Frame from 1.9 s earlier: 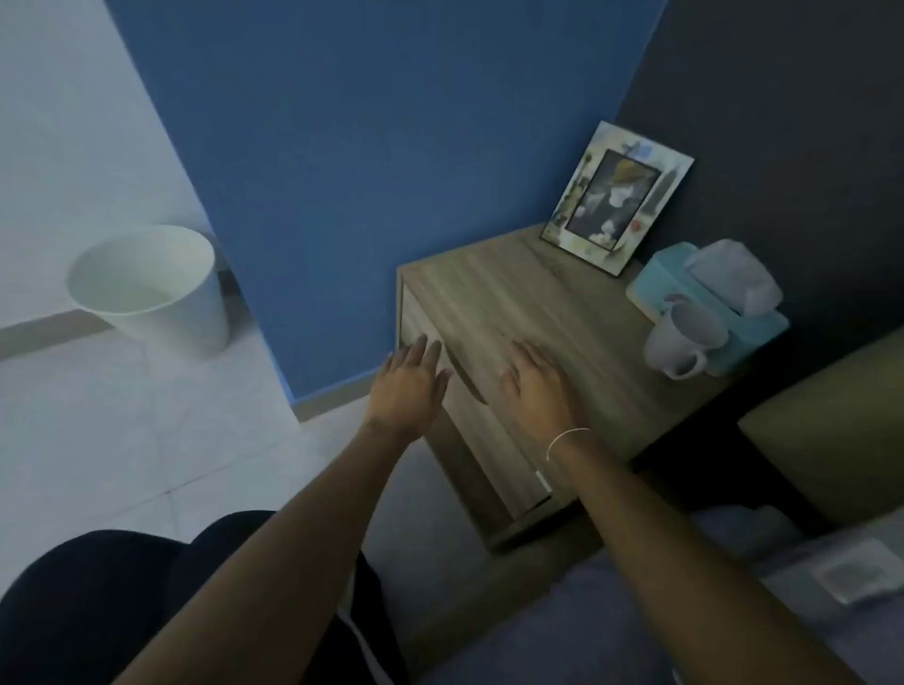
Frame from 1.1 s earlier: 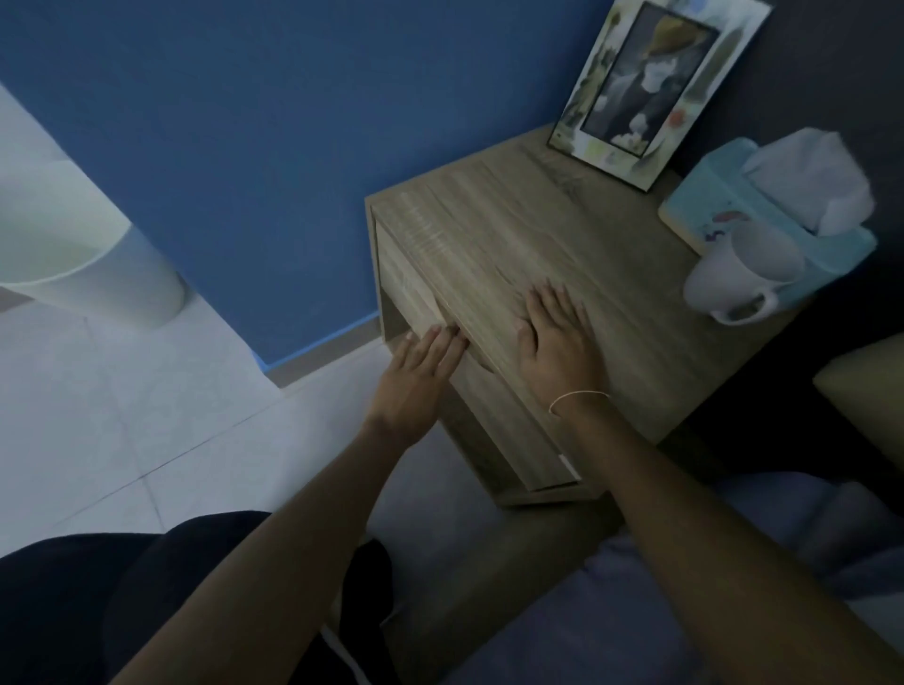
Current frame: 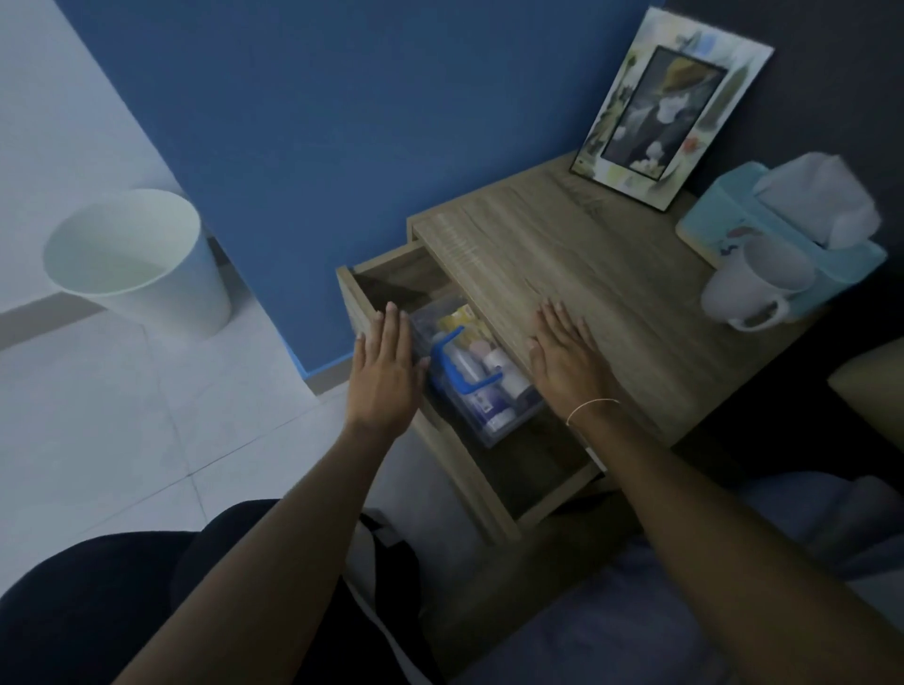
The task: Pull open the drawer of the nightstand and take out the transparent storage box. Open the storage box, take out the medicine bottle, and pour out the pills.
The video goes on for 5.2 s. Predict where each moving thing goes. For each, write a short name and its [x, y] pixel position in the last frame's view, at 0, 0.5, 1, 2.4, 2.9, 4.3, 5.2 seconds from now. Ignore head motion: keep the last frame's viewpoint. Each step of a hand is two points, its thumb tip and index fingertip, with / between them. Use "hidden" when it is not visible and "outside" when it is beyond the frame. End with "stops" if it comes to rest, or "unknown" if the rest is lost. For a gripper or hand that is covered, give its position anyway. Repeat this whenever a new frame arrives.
wooden nightstand drawer: [459, 400] [449, 404] [437, 412] stops
clear storage box with blue handle: [473, 367] [473, 367] [473, 367] [439, 352] [436, 335] [621, 130] [622, 99]
pink bottle cap: [479, 347] [479, 347] [479, 347] [440, 365] [445, 350] hidden hidden
left hand: [425, 353]/[401, 310] [401, 362]/[381, 316] [367, 382]/[346, 334] [433, 335]/[401, 308] [433, 304]/[401, 284] [521, 182]/[487, 162] [514, 204]/[511, 159]
right hand: [536, 339]/[540, 306] [536, 337]/[544, 305] [536, 337]/[545, 304] [445, 417]/[519, 409] [456, 406]/[504, 405] [607, 223]/[633, 225] [602, 248]/[641, 216]

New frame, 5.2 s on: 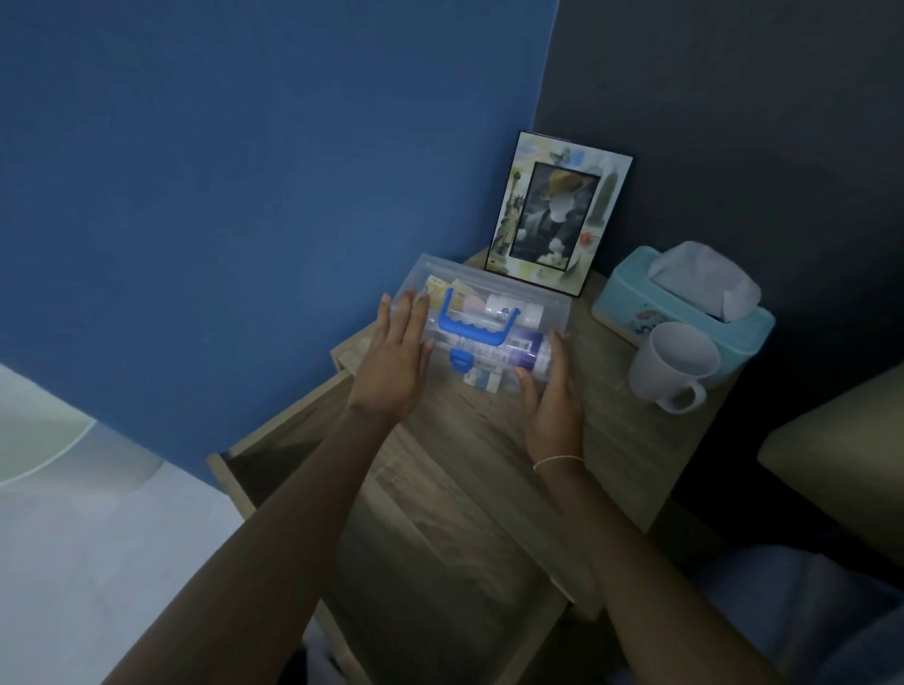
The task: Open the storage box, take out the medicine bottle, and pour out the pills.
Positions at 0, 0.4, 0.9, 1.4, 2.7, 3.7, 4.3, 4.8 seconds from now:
left hand: [430, 337]/[419, 294] [432, 339]/[417, 293] [458, 355]/[439, 360] [462, 351]/[459, 368] [405, 378]/[381, 308] [413, 315]/[402, 289] [414, 323]/[394, 283] [419, 340]/[400, 300]
right hand: [522, 367]/[552, 329] [523, 366]/[551, 327] [496, 352]/[508, 310] [496, 353]/[508, 313] [535, 372]/[566, 338] [564, 290]/[569, 273] [560, 285]/[584, 274] [471, 303]/[481, 305]

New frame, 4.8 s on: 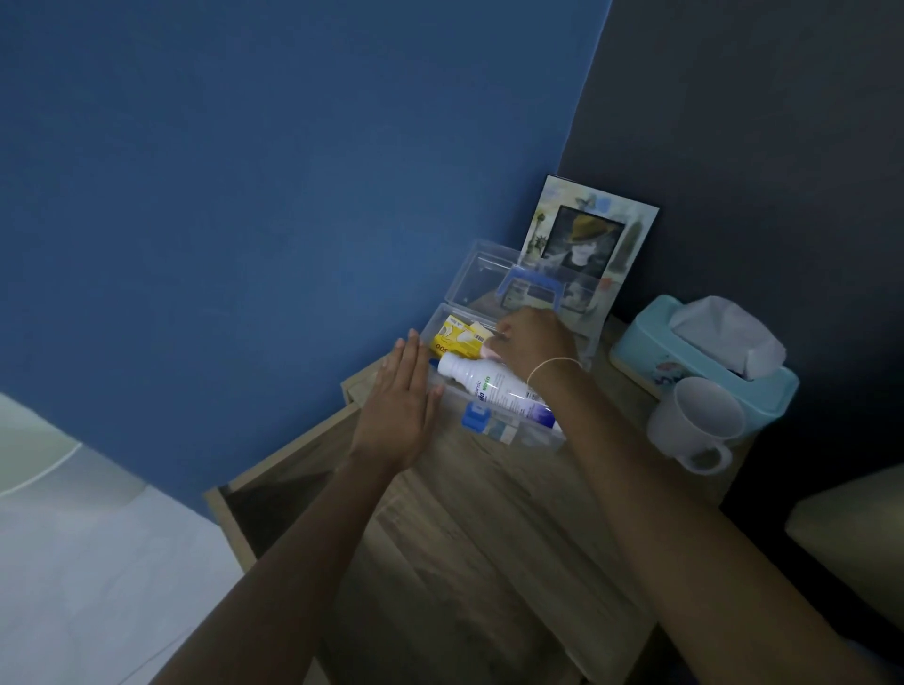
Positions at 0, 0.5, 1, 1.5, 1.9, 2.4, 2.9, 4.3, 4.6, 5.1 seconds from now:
small clear pill bottle: hidden hidden hidden [529, 497] [533, 535] [534, 533] [535, 529] [550, 520] stops
pink bottle cap: [489, 349] [492, 342] [497, 334] [548, 490] [543, 523] [543, 520] [543, 515] [594, 520] [599, 541] [592, 537]
left hand: [437, 382]/[419, 338] [437, 383]/[420, 339] [444, 388]/[425, 341] [513, 480]/[531, 477] [530, 506]/[553, 522] [525, 495]/[544, 506] [529, 491]/[554, 510] [535, 502]/[556, 501] [557, 534]/[556, 506] [550, 533]/[550, 501]
right hand: [492, 345]/[501, 348] [468, 353]/[504, 331] [483, 341]/[506, 348] [538, 508]/[544, 475] [525, 540]/[538, 516] [538, 539]/[528, 492] [523, 533]/[541, 496] [579, 532]/[591, 489] [585, 547]/[591, 524] [575, 550]/[589, 525]

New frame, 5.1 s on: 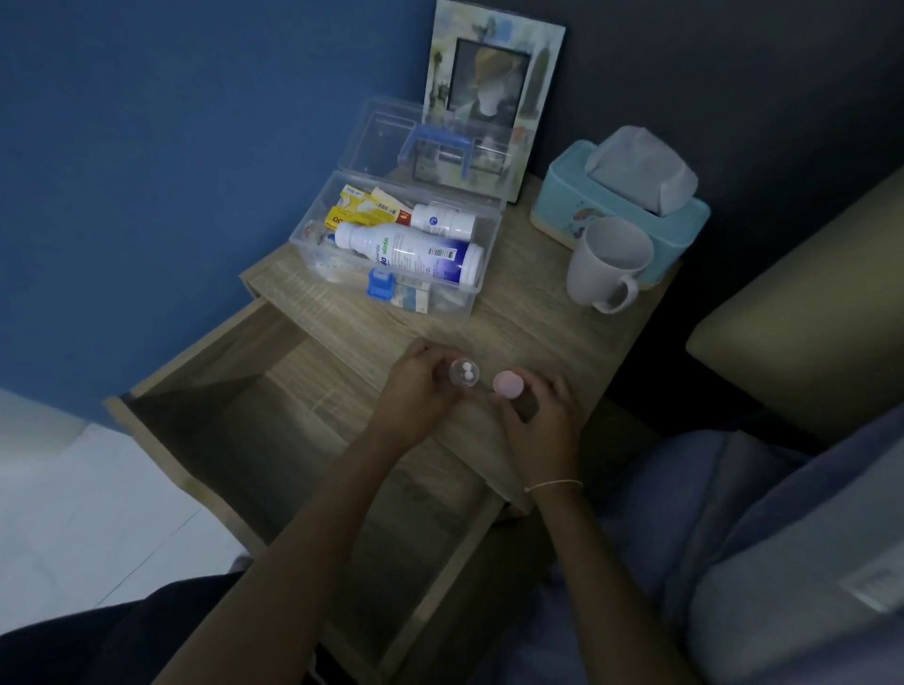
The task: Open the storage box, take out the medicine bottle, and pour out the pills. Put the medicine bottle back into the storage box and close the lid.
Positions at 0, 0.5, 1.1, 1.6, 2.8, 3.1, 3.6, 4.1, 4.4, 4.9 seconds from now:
white mug: [609, 263] [609, 263] [609, 263] [610, 260] [547, 315] [543, 319] [525, 317] stops
left hand: [466, 385]/[465, 356] [474, 386]/[470, 352] [444, 351]/[454, 304] [453, 302]/[451, 247] [452, 333]/[447, 278] [453, 335]/[448, 280] [428, 310]/[422, 264] [334, 150]/[306, 106] [353, 139]/[332, 117] [326, 111]/[331, 119]
right hand: [492, 398]/[507, 374] [495, 391]/[510, 373] [518, 361]/[553, 331] [579, 288]/[649, 263] [548, 343]/[580, 316] [542, 352]/[576, 325] [528, 309]/[568, 276] [456, 162]/[515, 125] [462, 165]/[514, 163] [535, 118]/[515, 150]

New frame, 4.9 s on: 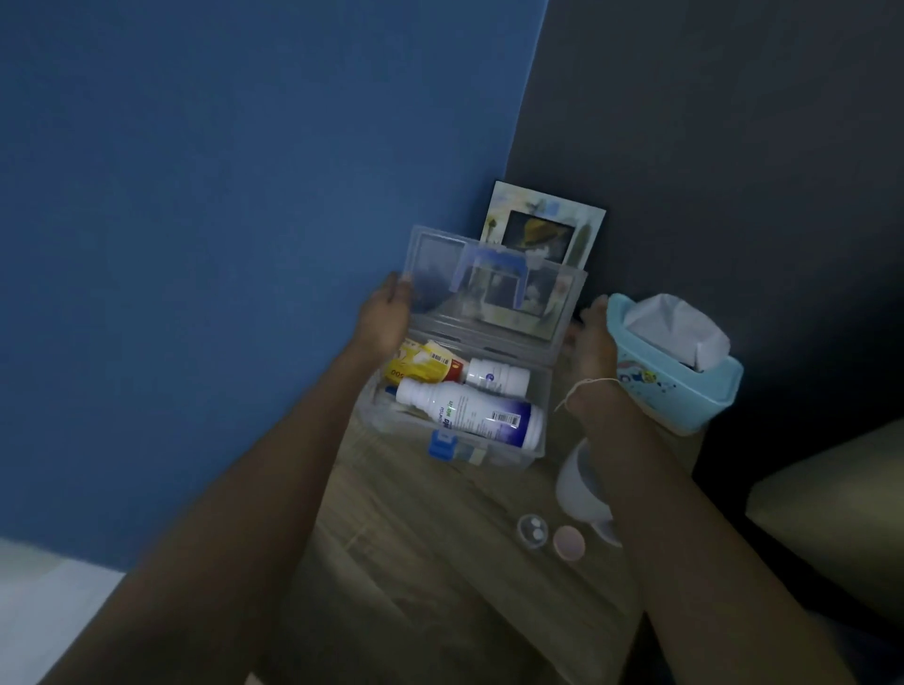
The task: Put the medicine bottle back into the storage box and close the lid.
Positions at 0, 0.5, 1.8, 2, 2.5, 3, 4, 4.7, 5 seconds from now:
left hand: [405, 278]/[402, 277] [360, 310]/[397, 334] [420, 469]/[422, 448] [419, 462]/[432, 448] [439, 468]/[435, 448] [442, 443]/[426, 451] [441, 441]/[433, 442] [446, 456]/[441, 449] [439, 460]/[431, 456]
right hand: [594, 294]/[567, 310] [541, 365]/[545, 363] [498, 438]/[478, 386] [512, 446]/[482, 386] [512, 441]/[505, 380] [500, 444]/[501, 381] [486, 444]/[497, 384] [479, 444]/[497, 384] [462, 438]/[498, 386]

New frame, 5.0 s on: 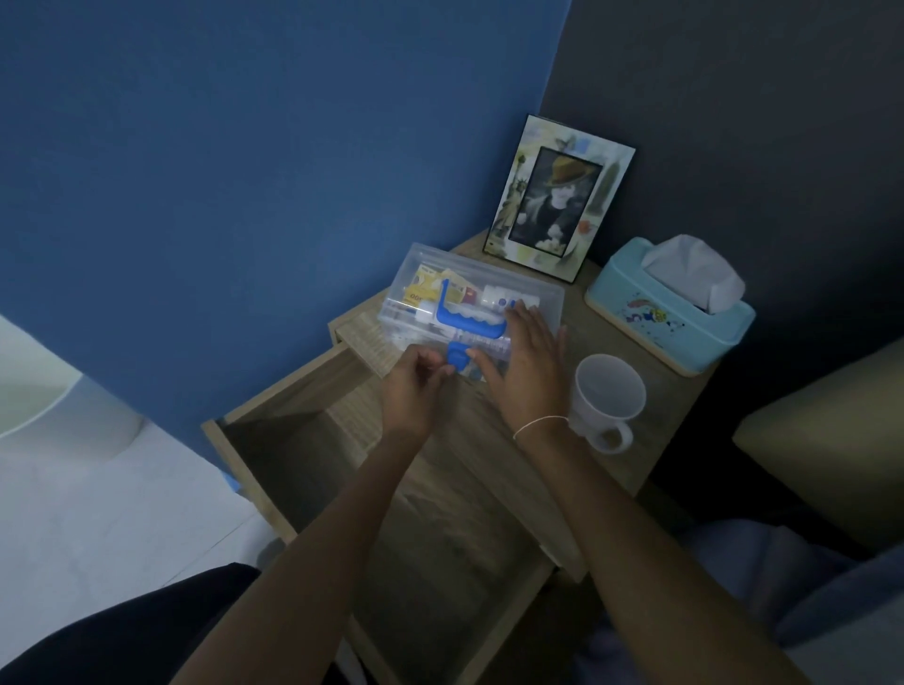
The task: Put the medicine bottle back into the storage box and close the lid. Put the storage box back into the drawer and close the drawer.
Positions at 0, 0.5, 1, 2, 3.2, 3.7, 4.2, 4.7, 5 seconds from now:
clear storage box with blue handle: [470, 311] [470, 312] [472, 312] [452, 301] [355, 499] [382, 484] [391, 479] [381, 484] [381, 484]
left hand: [452, 366]/[445, 362] [456, 357]/[447, 359] [410, 338]/[378, 304] [416, 309]/[381, 278] [309, 449]/[287, 420] [341, 462]/[337, 440] [344, 463]/[332, 407] [350, 485]/[345, 426] [354, 470]/[337, 413]
right hand: [474, 347]/[511, 305] [478, 343]/[511, 310] [496, 341]/[544, 301] [468, 342]/[535, 303] [393, 572]/[418, 530] [411, 555]/[429, 520] [402, 558]/[449, 500] [392, 553]/[425, 497] [410, 482]/[418, 439]

